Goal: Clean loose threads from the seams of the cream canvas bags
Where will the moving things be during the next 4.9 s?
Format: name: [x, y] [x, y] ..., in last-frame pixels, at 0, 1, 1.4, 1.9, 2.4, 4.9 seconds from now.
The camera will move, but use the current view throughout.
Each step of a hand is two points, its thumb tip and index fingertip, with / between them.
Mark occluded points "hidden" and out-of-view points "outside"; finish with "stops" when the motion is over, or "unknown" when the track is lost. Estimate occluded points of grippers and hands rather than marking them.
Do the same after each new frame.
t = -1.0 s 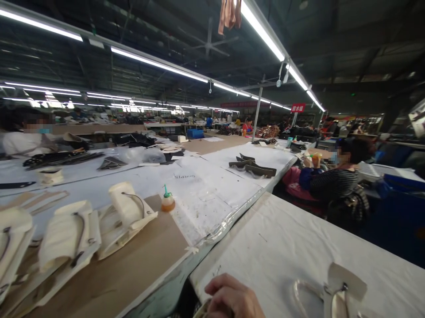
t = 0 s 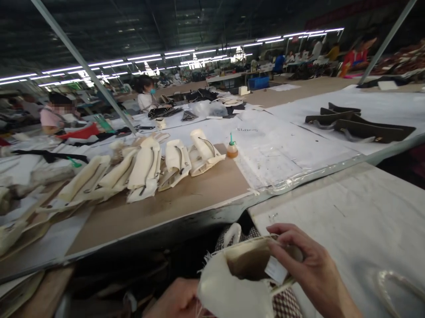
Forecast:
cream canvas bag with tan lining: [242, 278] [246, 274] [247, 275] [246, 277] [254, 273] [259, 283]
left hand: [214, 280]/[218, 277] [234, 255]/[228, 257] [240, 258]/[235, 254] [237, 261]/[230, 257] [249, 251]/[238, 257] [238, 298]/[223, 306]
right hand: [271, 244]/[277, 255] [273, 242]/[280, 257] [273, 241]/[281, 258] [273, 244]/[281, 260] [279, 245]/[283, 257] [244, 254]/[259, 250]

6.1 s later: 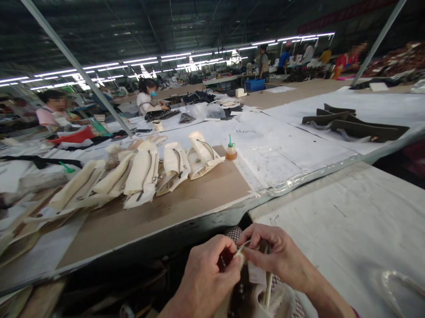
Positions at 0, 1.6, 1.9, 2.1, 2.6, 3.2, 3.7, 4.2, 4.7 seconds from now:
cream canvas bag with tan lining: [259, 287] [260, 304] [260, 305] [260, 303] [264, 300] [263, 303] [264, 300] [263, 298] [264, 303]
left hand: [233, 257]/[235, 264] [237, 265]/[258, 253] [252, 251]/[252, 255] [254, 251]/[251, 252] [255, 241]/[254, 249] [258, 242]/[257, 250] [258, 244]/[259, 257] [253, 246]/[262, 262] [276, 266]/[266, 262]

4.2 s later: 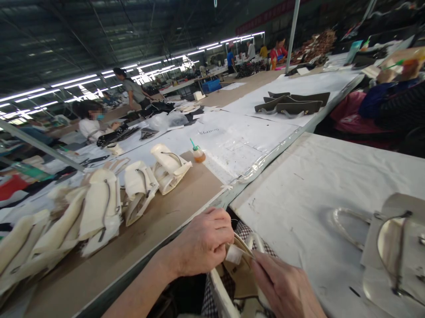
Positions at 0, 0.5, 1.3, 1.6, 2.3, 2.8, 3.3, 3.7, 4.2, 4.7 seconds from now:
cream canvas bag with tan lining: [238, 283] [240, 286] [242, 286] [239, 288] [238, 278] [239, 280] [229, 286] [224, 282] [225, 279] [223, 283]
left hand: [221, 239]/[229, 251] [245, 248]/[235, 248] [242, 241]/[241, 248] [238, 245]/[237, 254] [230, 238]/[231, 246] [229, 241]/[229, 247] [218, 254]/[224, 249] [214, 244]/[217, 250] [215, 244]/[224, 249] [210, 250]/[218, 256]
right hand: [254, 263]/[255, 277] [252, 263]/[247, 265] [253, 258]/[251, 271] [246, 256]/[239, 257] [250, 253]/[243, 257] [248, 258]/[240, 259] [239, 254]/[232, 254] [236, 257]/[228, 253] [235, 254]/[227, 252] [233, 251]/[226, 246]

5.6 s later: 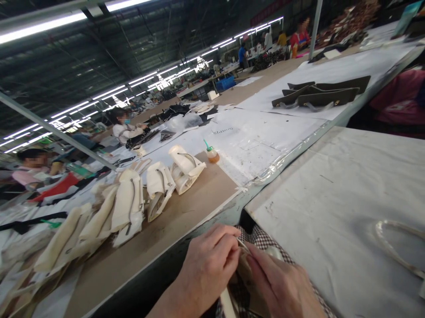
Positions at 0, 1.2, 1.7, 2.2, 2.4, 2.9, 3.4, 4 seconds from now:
cream canvas bag with tan lining: [240, 287] [240, 284] [236, 303] [263, 303] [263, 305] [227, 289] [216, 273] [217, 277]
left hand: [232, 244]/[236, 258] [234, 268]/[231, 239] [231, 270]/[236, 263] [255, 274]/[258, 259] [247, 264]/[251, 272] [218, 255]/[226, 259] [207, 244]/[212, 248] [215, 259]/[214, 266]
right hand: [254, 260]/[243, 249] [244, 251]/[234, 245] [260, 271]/[248, 259] [280, 271]/[270, 253] [276, 271]/[267, 253] [244, 259]/[242, 246] [228, 250]/[223, 237] [228, 252]/[222, 238]

